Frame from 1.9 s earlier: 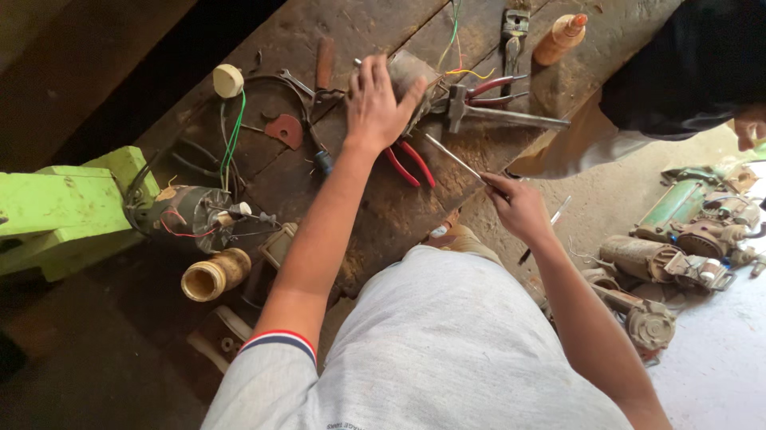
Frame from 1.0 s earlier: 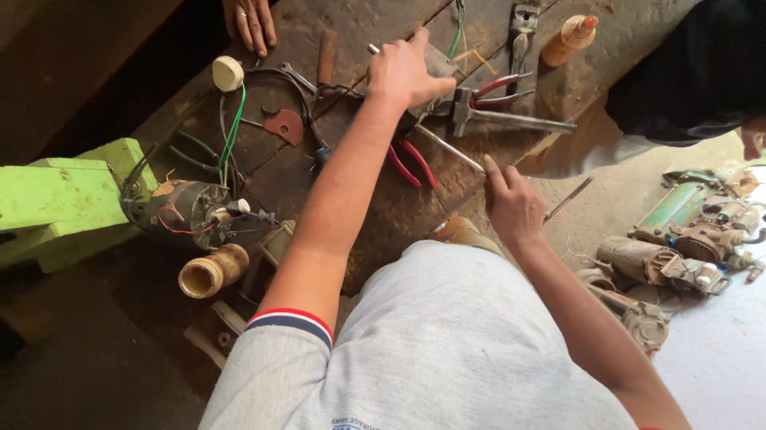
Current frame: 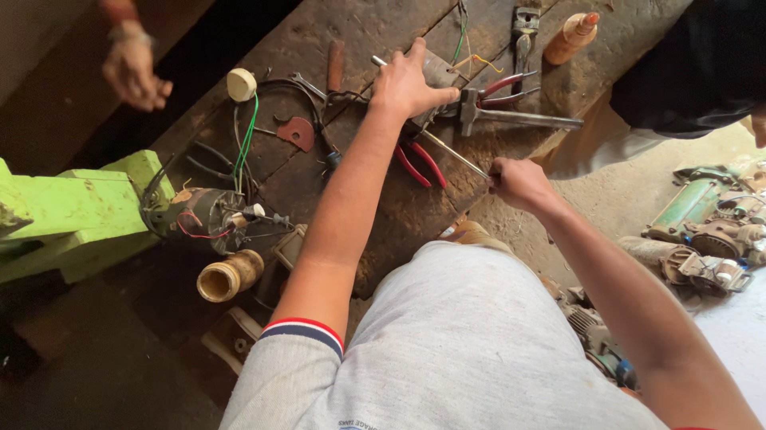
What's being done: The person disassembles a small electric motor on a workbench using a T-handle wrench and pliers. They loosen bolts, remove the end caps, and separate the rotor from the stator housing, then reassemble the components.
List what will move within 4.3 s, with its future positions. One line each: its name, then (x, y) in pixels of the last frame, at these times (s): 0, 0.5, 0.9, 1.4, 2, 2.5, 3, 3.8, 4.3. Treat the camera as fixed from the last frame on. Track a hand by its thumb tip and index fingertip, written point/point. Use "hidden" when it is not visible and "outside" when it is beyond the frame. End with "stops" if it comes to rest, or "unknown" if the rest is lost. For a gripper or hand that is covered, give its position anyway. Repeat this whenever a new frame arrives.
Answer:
left hand: (453, 98)/(415, 34) (457, 100)/(403, 41) (443, 108)/(406, 41) (450, 109)/(402, 47) stops
right hand: (489, 180)/(493, 179) (485, 189)/(475, 183) (484, 191)/(477, 167) (508, 186)/(508, 184) (490, 189)/(491, 196) (484, 185)/(492, 189) (485, 186)/(488, 173) (502, 183)/(499, 181) (492, 169)/(494, 162)

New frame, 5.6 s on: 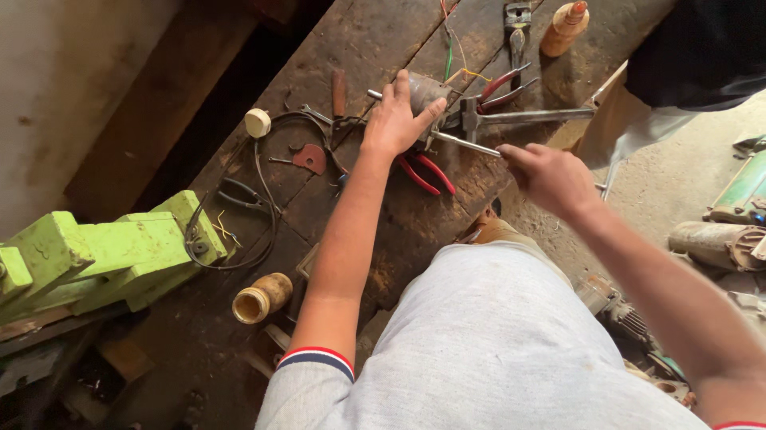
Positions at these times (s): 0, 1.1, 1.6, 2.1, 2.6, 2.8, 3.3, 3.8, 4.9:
small grey electric motor: (421, 102) (429, 111) (438, 102) (461, 110) (442, 101) (438, 98) (432, 98) (432, 104) (437, 105)
T-handle socket wrench: (512, 156) (522, 176) (527, 168) (552, 175) (536, 177) (534, 163) (538, 168) (533, 167) (532, 174)
left hand: (443, 105)/(398, 67) (451, 159)/(448, 146) (457, 148)/(456, 138) (474, 127)/(454, 67) (467, 123)/(418, 72) (464, 122)/(411, 72) (461, 120)/(404, 73) (458, 118)/(410, 80) (461, 124)/(411, 82)
right hand: (510, 168)/(502, 149) (516, 187)/(514, 166) (582, 194)/(573, 180) (612, 200)/(632, 158) (581, 211)/(562, 193) (570, 183)/(575, 183) (561, 184)/(562, 181) (554, 186)/(553, 181) (541, 203)/(556, 181)

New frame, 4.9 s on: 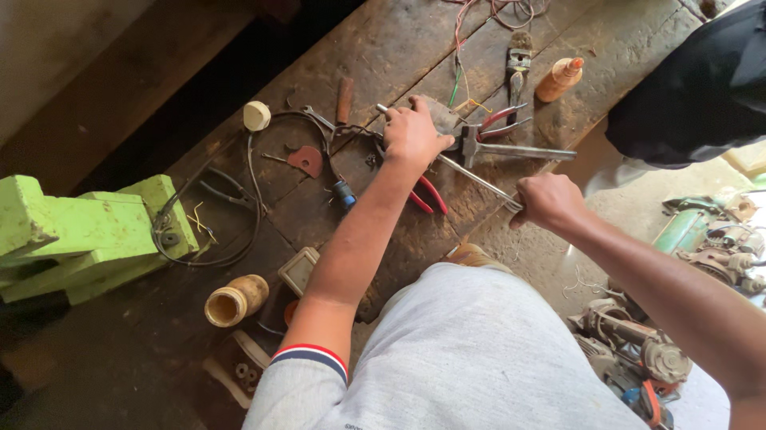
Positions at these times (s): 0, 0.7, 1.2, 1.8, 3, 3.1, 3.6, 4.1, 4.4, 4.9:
small grey electric motor: (431, 122) (432, 123) (426, 124) (435, 126) (433, 125) (432, 125) (414, 137) (419, 137) stops
T-handle socket wrench: (509, 198) (506, 206) (505, 198) (506, 204) (503, 198) (506, 204) (531, 209) (511, 199) (500, 189) (500, 191)
left hand: (451, 143)/(409, 96) (451, 142)/(409, 93) (451, 147)/(412, 97) (453, 145)/(412, 97) (449, 145)/(407, 98) (449, 148)/(410, 100) (437, 110)/(422, 105) (440, 114)/(428, 110) (443, 120)/(429, 119) (442, 124)/(429, 123)
right hand: (515, 225)/(529, 207) (510, 216)/(503, 221) (506, 213)/(515, 199) (508, 225)/(524, 206) (498, 205)/(505, 196) (506, 209)/(505, 199) (520, 210)/(516, 189) (506, 203)/(496, 179) (500, 193)/(491, 173) (496, 202)/(489, 181)

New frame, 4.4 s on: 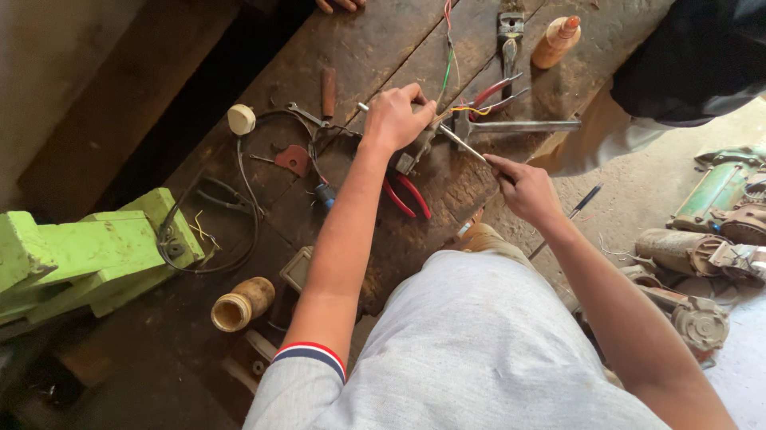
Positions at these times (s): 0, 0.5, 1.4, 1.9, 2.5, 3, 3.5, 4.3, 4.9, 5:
small grey electric motor: (409, 127) (410, 130) (413, 127) (406, 133) (407, 137) (405, 141) (422, 156) stops
T-handle socket wrench: (502, 172) (502, 173) (518, 167) (511, 170) (500, 180) (497, 190) (514, 196) (513, 196) (520, 174) (517, 175)
left hand: (434, 103)/(419, 102) (432, 108)/(419, 107) (435, 101)/(425, 98) (429, 107)/(418, 103) (433, 112)/(422, 108) (431, 115)/(421, 110) (438, 121)/(431, 116) stops
right hand: (502, 176)/(490, 155) (498, 185)/(490, 163) (530, 187)/(524, 167) (521, 184)/(539, 178) (568, 197)/(560, 187) (543, 221)/(525, 206) (548, 225)/(525, 212) (548, 234)/(531, 213) (550, 199)/(558, 197) (551, 197)/(554, 196)

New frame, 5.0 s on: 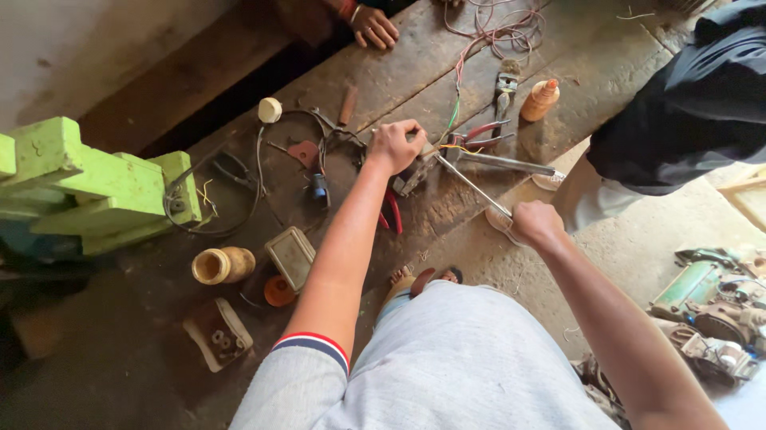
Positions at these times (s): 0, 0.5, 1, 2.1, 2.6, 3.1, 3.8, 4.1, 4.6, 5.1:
T-handle socket wrench: (491, 201) (495, 199) (496, 203) (492, 205) (480, 206) (479, 202) (472, 197) (480, 206) (502, 207) (566, 178)
left hand: (424, 131)/(420, 130) (424, 130)/(420, 132) (426, 130)/(422, 132) (426, 127)/(421, 130) (416, 127)/(413, 131) (412, 127)/(408, 130) stops
right hand: (519, 222)/(522, 223) (518, 213)/(520, 214) (516, 219)/(519, 217) (503, 220)/(503, 216) (489, 219)/(491, 212) (478, 207)/(482, 210) (470, 200)/(478, 197) (470, 206)/(473, 196) (483, 195)/(482, 192) (527, 146)/(537, 160)

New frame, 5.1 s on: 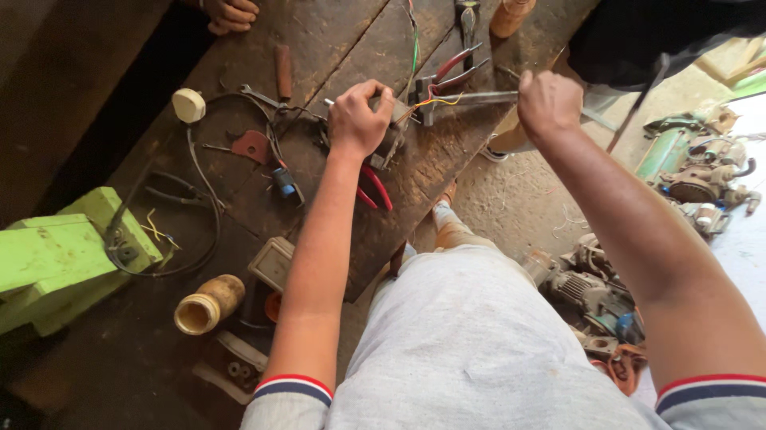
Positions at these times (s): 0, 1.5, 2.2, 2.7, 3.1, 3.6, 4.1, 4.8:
T-handle socket wrench: (574, 107) (510, 136) (501, 163) (503, 173) (503, 172) (507, 174) (441, 163) (491, 99)
left hand: (388, 88)/(382, 91) (418, 133)/(354, 99) (417, 123)/(350, 96) (421, 115)/(351, 88) (421, 120)/(355, 87) stops
right hand: (526, 73)/(537, 88) (512, 147)/(491, 134) (510, 172)/(492, 158) (509, 178)/(493, 163) (512, 179)/(497, 166) (511, 182)/(505, 178) (427, 163)/(423, 162) (473, 99)/(482, 95)

